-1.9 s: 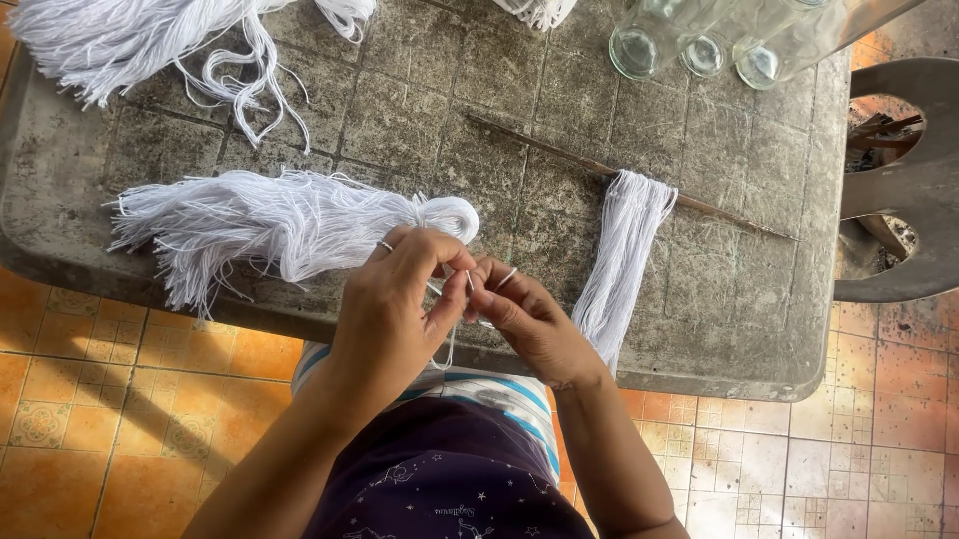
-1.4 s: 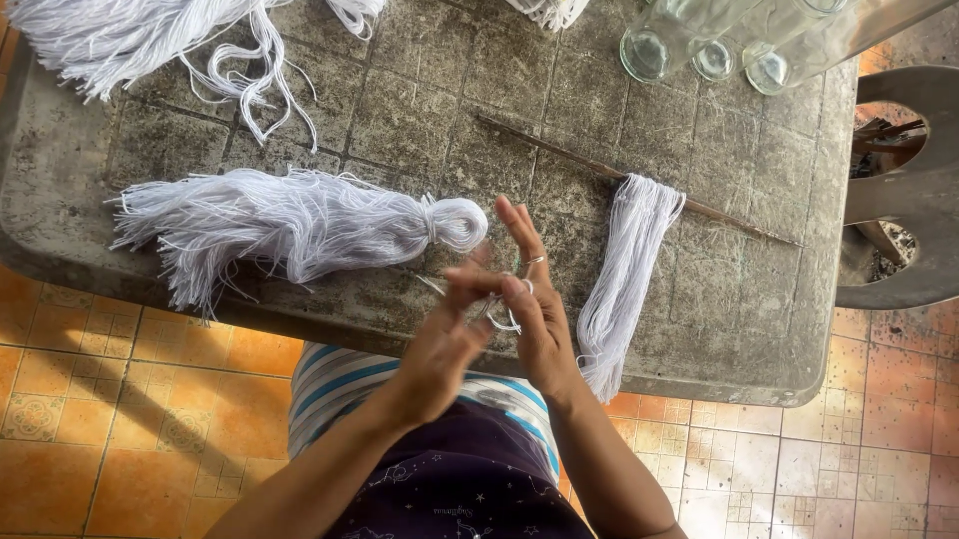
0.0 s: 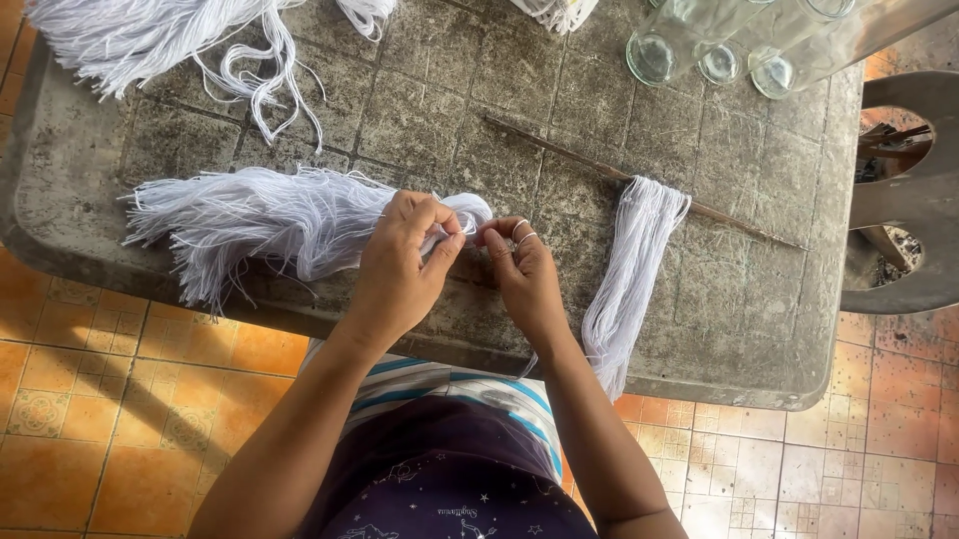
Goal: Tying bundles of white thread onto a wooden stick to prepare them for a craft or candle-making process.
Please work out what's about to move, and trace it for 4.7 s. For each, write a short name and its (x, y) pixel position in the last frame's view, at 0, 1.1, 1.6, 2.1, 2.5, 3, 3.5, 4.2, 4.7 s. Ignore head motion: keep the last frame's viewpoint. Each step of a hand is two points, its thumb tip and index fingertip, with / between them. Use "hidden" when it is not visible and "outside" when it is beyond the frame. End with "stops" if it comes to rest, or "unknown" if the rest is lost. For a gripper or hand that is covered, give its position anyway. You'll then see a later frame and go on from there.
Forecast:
small bunch of white thread strands: (517, 243) (538, 241) (575, 260) (595, 305) (573, 247) (496, 253) (523, 288) (531, 287) (534, 284)
left hand: (460, 235)/(453, 237) (459, 246)/(450, 230) (446, 233)/(441, 225) (491, 236)/(544, 226) (433, 252)/(459, 248) (420, 240)/(426, 226) (494, 265)/(506, 273) (494, 309)/(493, 308) (497, 318)/(496, 324)
right hand: (492, 231)/(481, 235) (493, 237)/(501, 240) (557, 245)/(554, 256) (568, 320)/(573, 308) (640, 231)/(651, 256) (501, 262)/(501, 278) (489, 312)/(487, 320) (491, 300)/(482, 290) (508, 288)/(498, 285)

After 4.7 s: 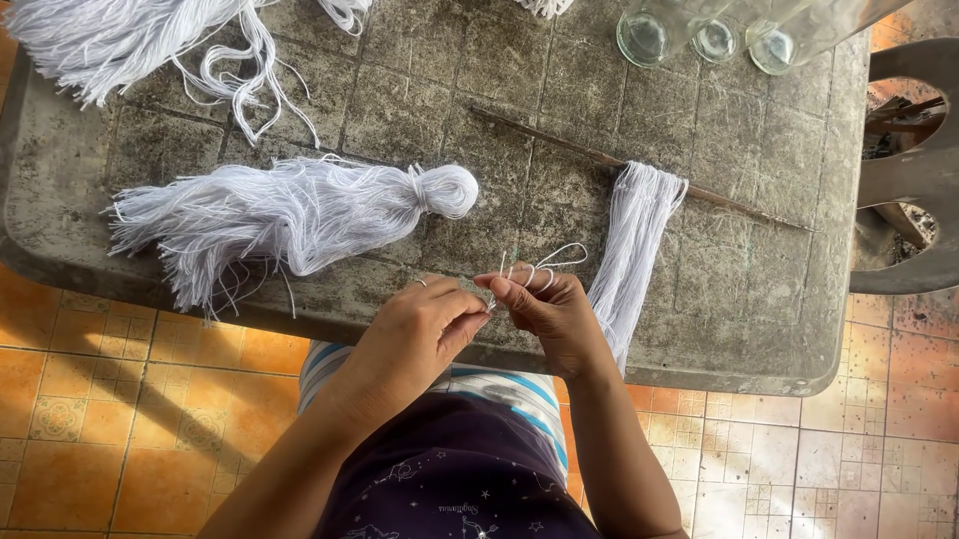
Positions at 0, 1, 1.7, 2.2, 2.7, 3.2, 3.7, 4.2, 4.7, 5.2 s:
small bunch of white thread strands: (521, 277) (515, 281) (545, 239) (511, 275) (508, 288) (512, 315) (523, 292) (518, 290) (507, 285) (501, 283)
left hand: (484, 314)/(483, 319) (484, 320)/(486, 325) (388, 252)/(401, 272) (452, 280)/(454, 285) (488, 316)/(505, 315) (500, 307)/(503, 299) (525, 315)/(502, 296) (498, 277)/(507, 275) (484, 266)/(485, 270) (468, 251)/(465, 263)
right hand: (495, 283)/(486, 279) (504, 275)/(493, 275) (629, 222)/(613, 221) (475, 283)/(473, 276) (470, 293)/(463, 276) (523, 301)/(521, 284) (515, 273)/(513, 263) (524, 278)/(516, 289) (521, 264)/(505, 277) (505, 280)/(500, 280)

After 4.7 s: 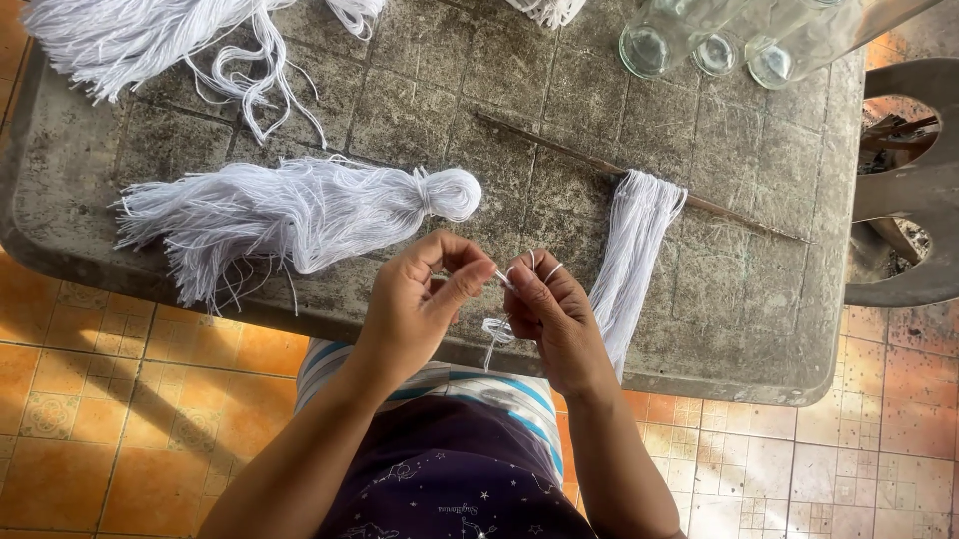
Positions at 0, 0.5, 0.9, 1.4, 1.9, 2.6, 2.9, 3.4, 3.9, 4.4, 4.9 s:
small bunch of white thread strands: (509, 287) (504, 285) (500, 283) (513, 297) (489, 297) (503, 277) (498, 282) (500, 272) (496, 272) (517, 260) (642, 265)
left hand: (488, 268)/(488, 272) (472, 252)/(469, 264) (459, 252)/(465, 264) (476, 290)/(467, 292) (461, 261)/(472, 257) (457, 224)/(452, 213) (451, 224)/(446, 226) (440, 207)/(434, 209) (448, 218)/(441, 224) (456, 219)/(452, 199) (442, 227)/(452, 187)
right hand: (523, 267)/(508, 279) (507, 283)/(503, 283) (501, 278)/(495, 278) (493, 281)/(493, 278) (476, 286)/(472, 316) (494, 223)/(493, 214) (482, 227)/(475, 224) (471, 206)/(473, 210) (472, 219)/(471, 219) (512, 224)/(507, 226) (598, 298)/(641, 309)

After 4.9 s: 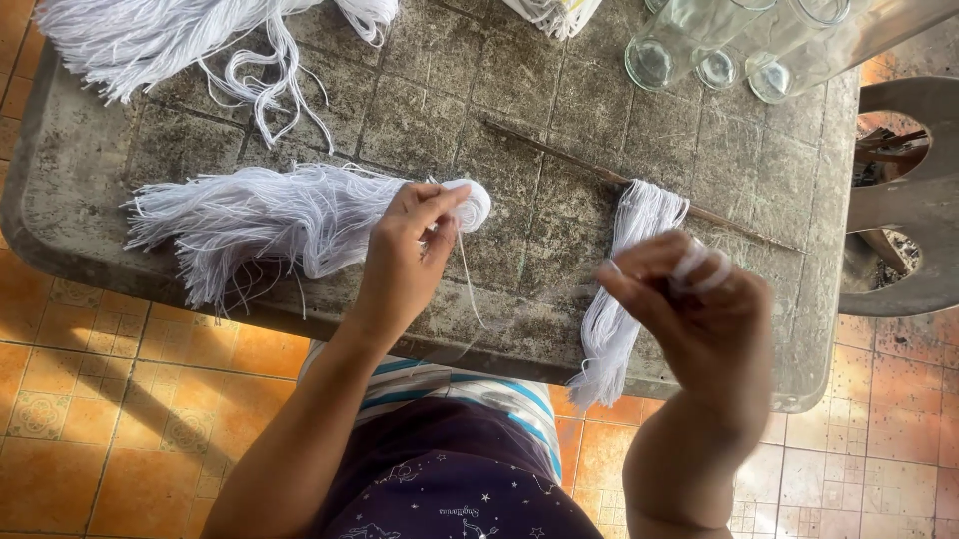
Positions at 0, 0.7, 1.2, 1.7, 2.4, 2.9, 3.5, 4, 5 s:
small bunch of white thread strands: (659, 273) (641, 253) (621, 252) (510, 279) (509, 288) (515, 289) (522, 294) (517, 295) (555, 292)
left hand: (456, 230)/(466, 191) (417, 262)/(418, 241) (437, 238)/(473, 222) (480, 276)/(499, 246) (482, 277)/(490, 284) (491, 304)/(483, 310) (500, 289)/(500, 285) (487, 267)/(492, 263) (480, 308)/(496, 325)
right hand: (615, 304)/(658, 316) (670, 236)/(671, 236) (689, 237)/(685, 235) (474, 306)/(478, 281) (486, 291)/(477, 300) (485, 290)/(481, 280) (488, 295)/(495, 284) (487, 298)/(493, 286) (605, 248)/(587, 254)

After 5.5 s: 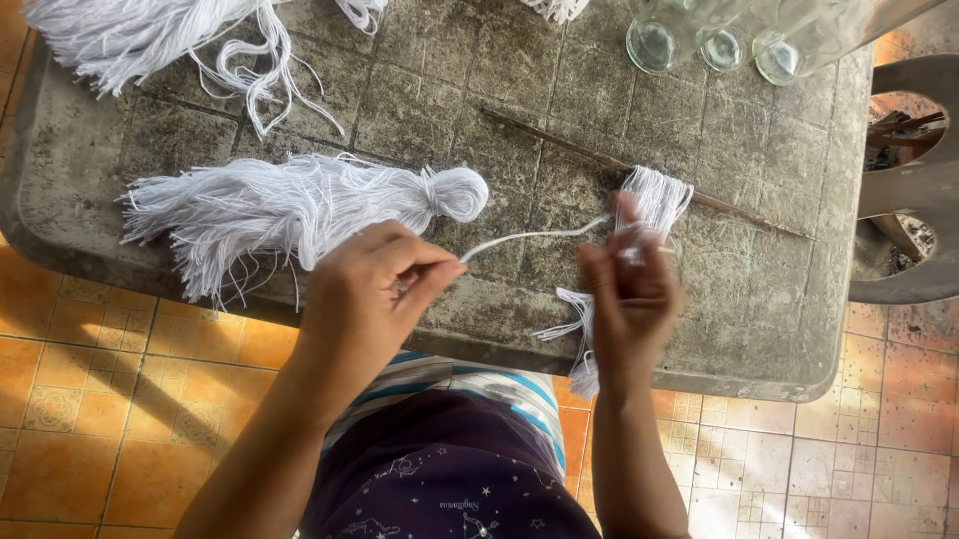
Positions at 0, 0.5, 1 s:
small bunch of white thread strands: (569, 237) (505, 266) (500, 310)
left hand: (449, 265)/(449, 268) (474, 319)/(484, 319) (496, 301)/(509, 279)
right hand: (595, 243)/(626, 217) (483, 272)/(487, 267) (512, 300)/(517, 293)

